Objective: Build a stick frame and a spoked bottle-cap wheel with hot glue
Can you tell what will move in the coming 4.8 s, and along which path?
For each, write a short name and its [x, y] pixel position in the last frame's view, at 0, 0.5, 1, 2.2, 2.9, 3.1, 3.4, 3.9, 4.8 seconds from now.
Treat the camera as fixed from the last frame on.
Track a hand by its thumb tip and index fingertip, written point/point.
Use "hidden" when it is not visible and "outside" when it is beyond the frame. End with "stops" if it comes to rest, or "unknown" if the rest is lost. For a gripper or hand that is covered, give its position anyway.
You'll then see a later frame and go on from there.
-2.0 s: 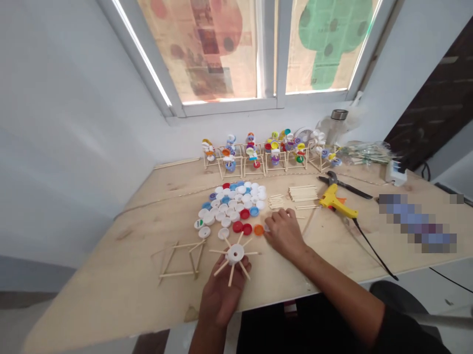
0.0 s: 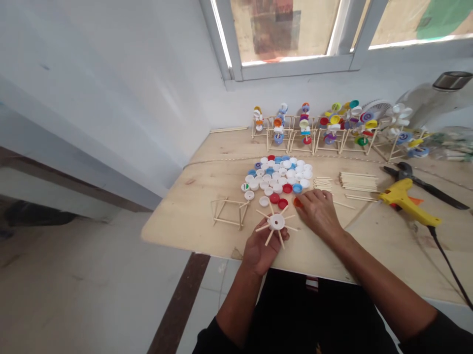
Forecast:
thin wooden stick: [343, 205] [333, 201] hidden hidden hidden hidden [332, 200] [334, 201] hidden
right hand: [299, 203]/[296, 200] [331, 203]/[328, 197] [320, 207]/[321, 204] [335, 199]/[335, 202] [328, 191]/[329, 195] [331, 190]/[330, 193] [337, 197]/[336, 203] [339, 194]/[337, 196] [314, 205]/[313, 203]

